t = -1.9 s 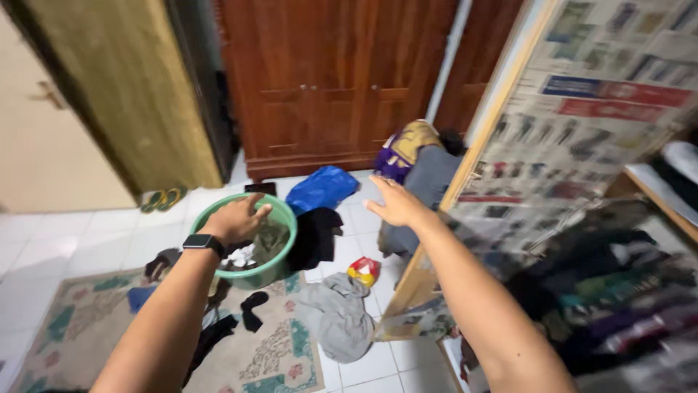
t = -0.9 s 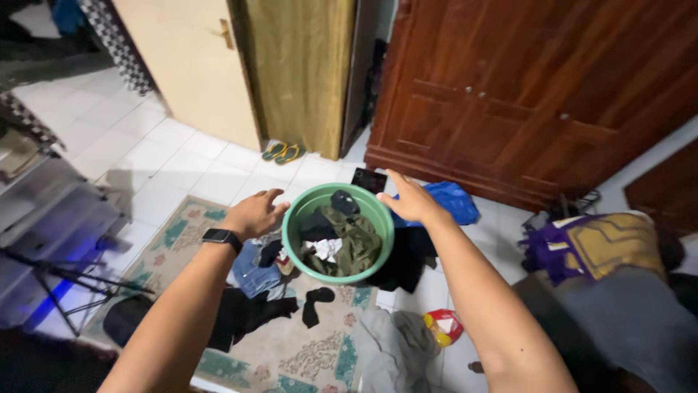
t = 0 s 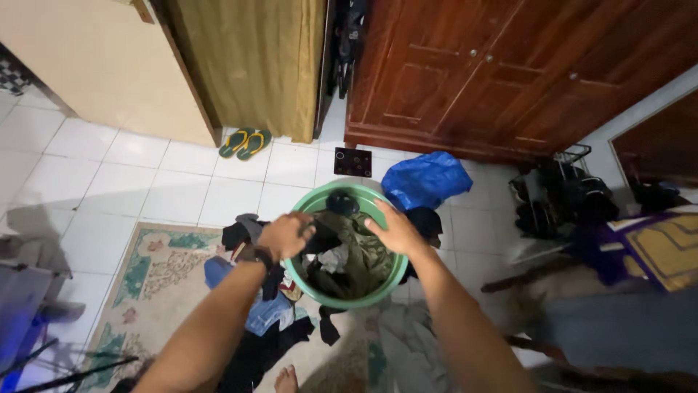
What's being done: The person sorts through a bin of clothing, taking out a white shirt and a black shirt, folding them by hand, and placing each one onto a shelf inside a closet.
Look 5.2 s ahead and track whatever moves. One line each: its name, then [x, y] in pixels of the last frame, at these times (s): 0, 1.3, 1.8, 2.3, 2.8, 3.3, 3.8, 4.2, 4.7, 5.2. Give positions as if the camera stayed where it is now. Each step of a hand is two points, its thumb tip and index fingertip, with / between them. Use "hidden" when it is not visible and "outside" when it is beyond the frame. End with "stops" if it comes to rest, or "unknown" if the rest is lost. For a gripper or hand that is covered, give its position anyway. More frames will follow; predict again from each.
white T-shirt: [334, 259] [331, 248] [341, 250] [345, 216] [363, 139] [347, 145] [405, 127] [431, 123] [412, 178] [429, 142]
left hand: [312, 228]/[310, 218] [333, 257]/[332, 254] [335, 251]/[327, 236] [329, 222]/[333, 207] [324, 112]/[329, 110] [356, 74]/[350, 58] outside outside outside [411, 146]/[410, 106]
right hand: [367, 221]/[376, 197] [339, 256]/[341, 242] [357, 233]/[352, 237] [376, 197]/[379, 186] [459, 111]/[453, 104] [446, 106]/[441, 103] [514, 83]/[511, 77] outside outside/[480, 4] [518, 6]/[499, 10]

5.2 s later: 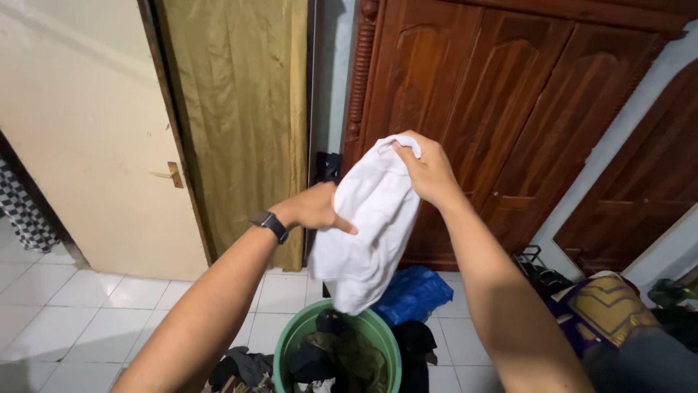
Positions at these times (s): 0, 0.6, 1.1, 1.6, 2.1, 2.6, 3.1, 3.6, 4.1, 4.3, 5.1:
white T-shirt: [369, 224] [381, 237] [388, 231] [388, 262] [358, 299] [370, 265] [352, 264] [355, 293] [355, 271] [350, 290] [465, 349]
left hand: [357, 228]/[354, 204] [348, 186]/[363, 170] [371, 186]/[395, 182] [365, 220]/[390, 221] [361, 245]/[365, 235] [350, 243]/[352, 262] [331, 251]/[339, 242] [328, 232]/[339, 240] [316, 273]/[329, 282] [314, 271]/[348, 268] [460, 314]/[475, 328]
right hand: [397, 143]/[390, 146] [452, 121]/[433, 119] [435, 119]/[427, 122] [401, 180]/[411, 161] [379, 254]/[362, 242] [380, 204]/[379, 216] [370, 237]/[359, 241] [355, 253]/[337, 257] [375, 258]/[363, 251] [376, 277]/[361, 272] [505, 335]/[476, 332]

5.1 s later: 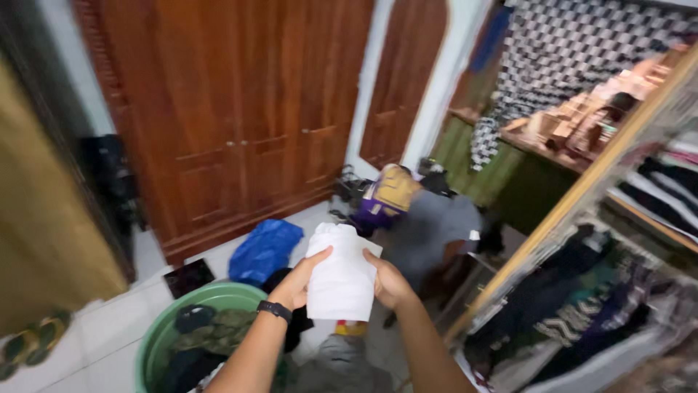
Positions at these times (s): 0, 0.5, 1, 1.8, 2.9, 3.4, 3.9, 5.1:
white T-shirt: [340, 274] [457, 296] [602, 367] outside outside outside outside outside
left hand: [329, 247]/[344, 253] [445, 250]/[444, 277] [603, 317]/[599, 344] outside outside outside outside outside
right hand: [367, 250]/[347, 257] [499, 276]/[481, 280] [659, 367]/[648, 366] outside outside outside outside outside

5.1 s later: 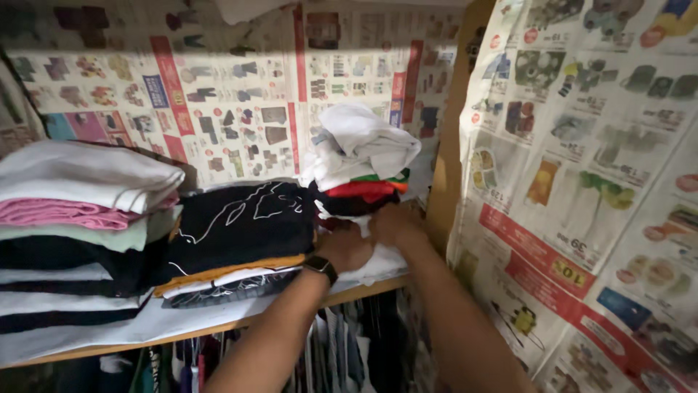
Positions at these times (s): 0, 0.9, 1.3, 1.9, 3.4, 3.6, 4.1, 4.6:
left hand: [369, 237]/[351, 231] [369, 241]/[371, 228] [366, 248]/[357, 229] [365, 252]/[352, 225] [360, 254]/[353, 230] stops
right hand: [371, 224]/[377, 217] [368, 223]/[383, 211] [368, 226]/[381, 220] [365, 226]/[378, 212] [365, 236]/[387, 213] stops

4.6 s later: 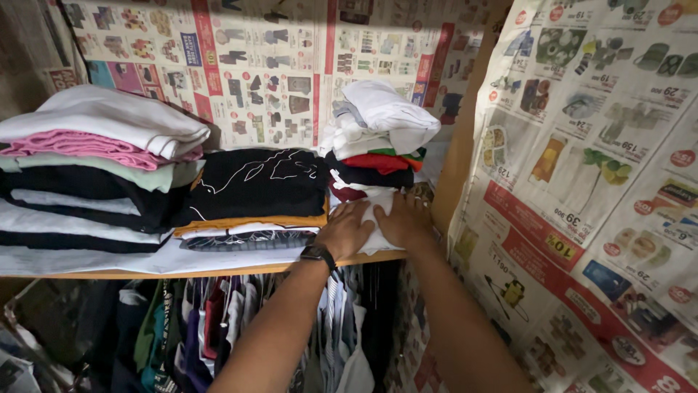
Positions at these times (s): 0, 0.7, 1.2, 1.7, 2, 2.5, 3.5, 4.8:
left hand: [371, 223]/[366, 200] [369, 223]/[365, 201] [369, 222]/[365, 201] [369, 224]/[364, 202] [365, 224]/[360, 207] [363, 235]/[347, 213] stops
right hand: [376, 208]/[399, 190] [376, 209]/[399, 192] [375, 208]/[401, 192] [376, 209]/[401, 191] [371, 211]/[401, 190] [375, 209]/[404, 189] [374, 211]/[401, 191] [382, 223]/[402, 202]

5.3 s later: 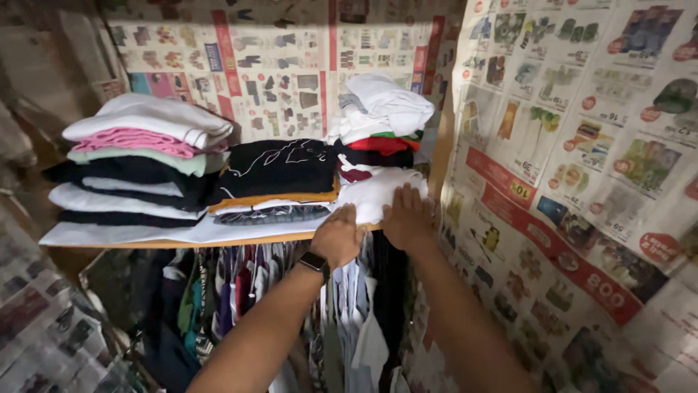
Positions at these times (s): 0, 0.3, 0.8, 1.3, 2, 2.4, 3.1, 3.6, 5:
left hand: [363, 228]/[350, 207] [340, 249]/[332, 221] [241, 294]/[236, 264] [64, 377]/[52, 339] unknown
right hand: [386, 209]/[400, 188] [382, 226]/[398, 202] [345, 290]/[369, 247] [194, 342]/[207, 289] outside unknown

